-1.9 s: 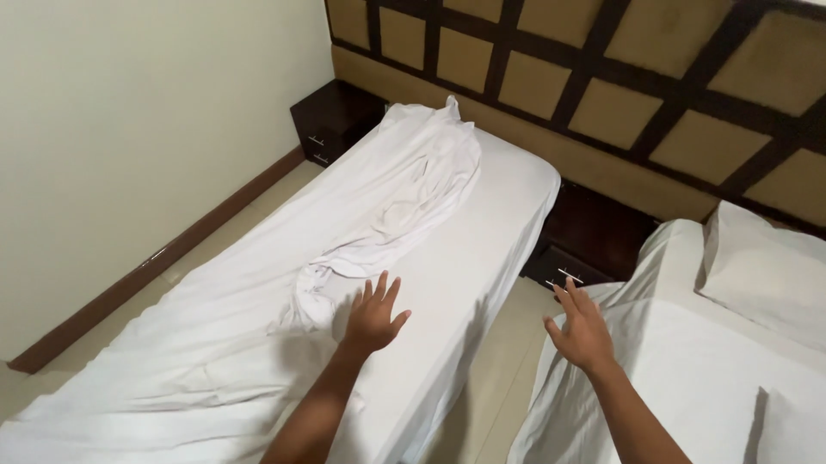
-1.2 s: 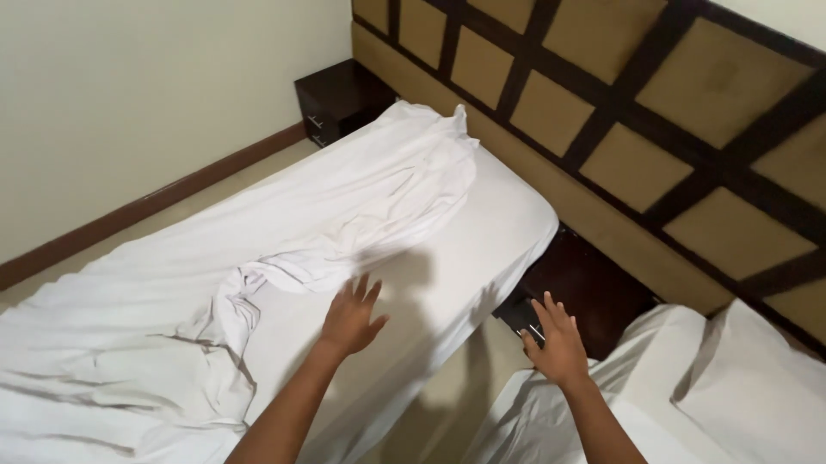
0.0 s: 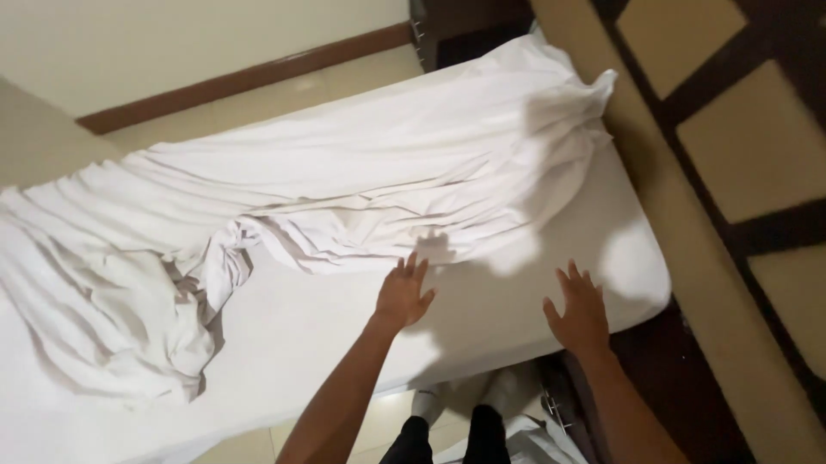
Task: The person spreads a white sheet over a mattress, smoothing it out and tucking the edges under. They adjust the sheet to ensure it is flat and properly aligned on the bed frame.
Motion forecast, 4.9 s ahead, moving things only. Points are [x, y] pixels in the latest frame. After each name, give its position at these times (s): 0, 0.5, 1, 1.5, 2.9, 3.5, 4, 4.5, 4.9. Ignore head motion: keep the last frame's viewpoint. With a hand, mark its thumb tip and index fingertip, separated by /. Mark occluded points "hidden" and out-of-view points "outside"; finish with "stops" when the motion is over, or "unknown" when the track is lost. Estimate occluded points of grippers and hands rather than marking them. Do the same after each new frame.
white bed sheet: [284, 200] [284, 200] [309, 203] [322, 205] [352, 194] [369, 188] [378, 191] [444, 205] [430, 196]
left hand: [433, 291]/[422, 258] [452, 282]/[441, 257] [452, 277]/[452, 255] [442, 250]/[433, 219] [513, 309]/[517, 296] [543, 304]/[554, 295] [567, 328]/[578, 317] [626, 341]/[636, 321] [595, 317]/[602, 297]
right hand: [545, 300]/[560, 268] [511, 266]/[516, 245] [474, 232]/[473, 230] [466, 217]/[463, 208] [560, 279]/[560, 262] [551, 287]/[562, 271] [633, 301]/[631, 284] [719, 392]/[708, 368] [635, 381]/[653, 334]

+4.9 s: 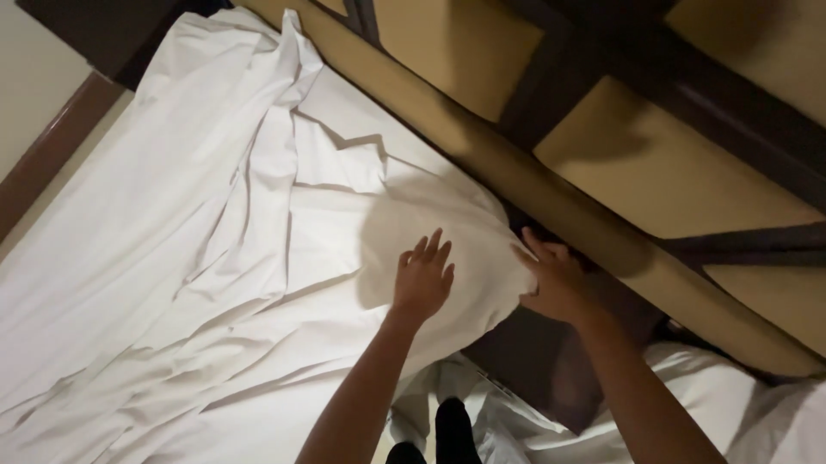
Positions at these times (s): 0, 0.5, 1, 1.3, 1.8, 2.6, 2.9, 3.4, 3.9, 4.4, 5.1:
white bed sheet: [213, 264] [225, 239] [243, 220] [267, 194] [307, 182] [301, 241] [309, 230] [246, 276] [246, 276] [151, 315] [157, 315]
left hand: [451, 268]/[448, 241] [426, 228]/[424, 206] [436, 202]/[434, 180] [464, 199]/[453, 171] [547, 218]/[552, 186] [566, 211]/[577, 193] [594, 253]/[616, 215] [428, 284]/[417, 248] [340, 338]/[324, 309] [340, 353]/[321, 315] [334, 335]/[333, 316]
right hand: [524, 301]/[511, 244] [483, 218]/[480, 198] [494, 193]/[491, 183] [517, 184]/[519, 178] [620, 223]/[631, 219] [714, 280]/[727, 264] [656, 279]/[666, 256] [500, 286]/[500, 253] [381, 316]/[372, 285] [354, 341]/[344, 294] [376, 319]/[351, 295]

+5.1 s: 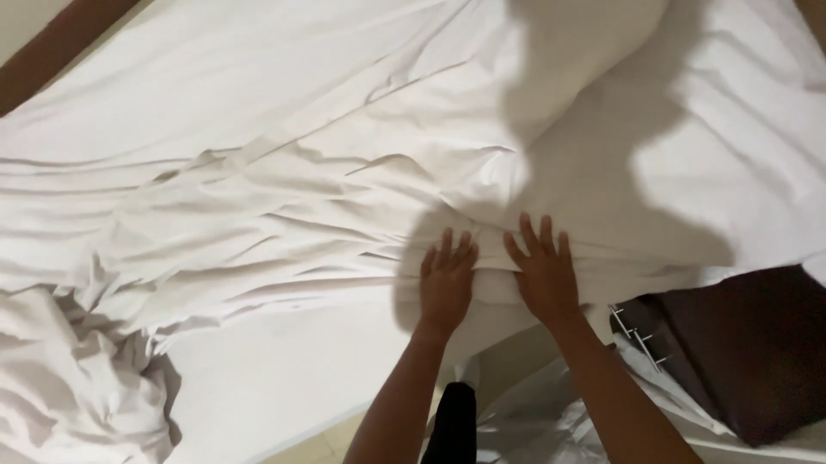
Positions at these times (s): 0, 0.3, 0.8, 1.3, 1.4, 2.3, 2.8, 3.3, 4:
white bed sheet: [310, 180] [315, 180] [273, 196] [184, 222] [176, 220] [197, 174] [183, 179] [180, 178] [113, 298]
left hand: [468, 270]/[475, 248] [479, 302]/[487, 277] [379, 314]/[359, 286] [361, 315]/[335, 288] [354, 306]/[325, 279] [356, 253]/[322, 209] [361, 260]/[331, 218] [346, 250]/[333, 215] [322, 372]/[323, 345]
right hand: [521, 272]/[506, 234] [533, 301]/[516, 265] [462, 297]/[459, 264] [398, 252]/[389, 247] [385, 221]/[379, 211] [373, 250]/[373, 204] [384, 248]/[374, 215] [379, 249]/[362, 209] [357, 370]/[347, 336]

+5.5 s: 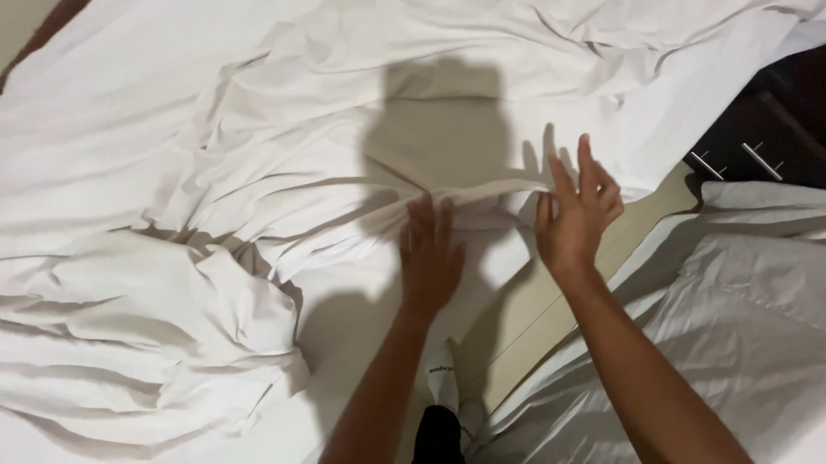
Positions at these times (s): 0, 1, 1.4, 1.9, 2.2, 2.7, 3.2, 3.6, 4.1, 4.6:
white bed sheet: [329, 135] [341, 146] [357, 163] [375, 181] [358, 193] [333, 207] [293, 204] [265, 208] [252, 257] [267, 259]
left hand: [460, 241]/[442, 202] [461, 252]/[468, 226] [488, 326]/[497, 302] [503, 322]/[501, 296] [431, 321]/[404, 295] [372, 305]/[339, 276] [349, 279]/[321, 252] [333, 276]/[311, 252] [321, 323]/[302, 297] [261, 439]/[258, 412]
right hand: [545, 201]/[548, 160] [550, 253]/[544, 245] [584, 316]/[580, 302] [594, 331]/[594, 309] [529, 345]/[523, 304] [404, 313]/[396, 267] [385, 282]/[379, 242] [370, 275]/[359, 236] [356, 310]/[335, 262] [308, 414]/[266, 391]

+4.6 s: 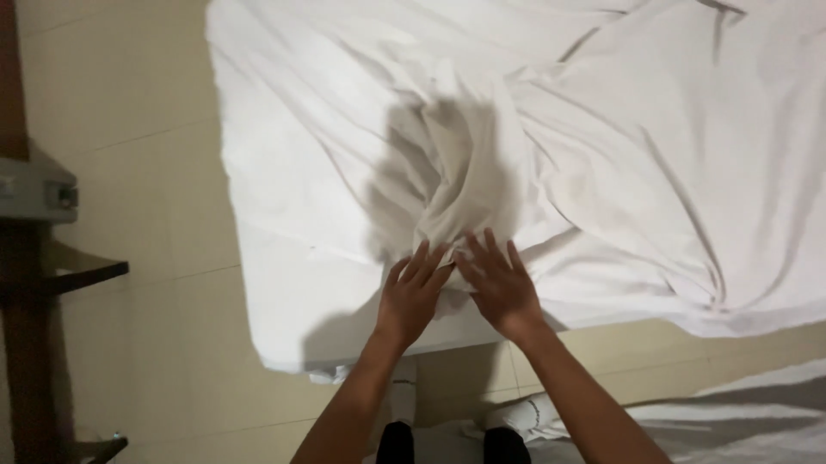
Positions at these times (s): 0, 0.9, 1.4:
white bed sheet: [542, 148] [566, 152] [593, 127]
left hand: [433, 284]/[448, 263] [451, 266]/[451, 238] [470, 212]/[470, 192]
right hand: [472, 291]/[457, 251] [492, 278]/[479, 243] [551, 241]/[540, 209]

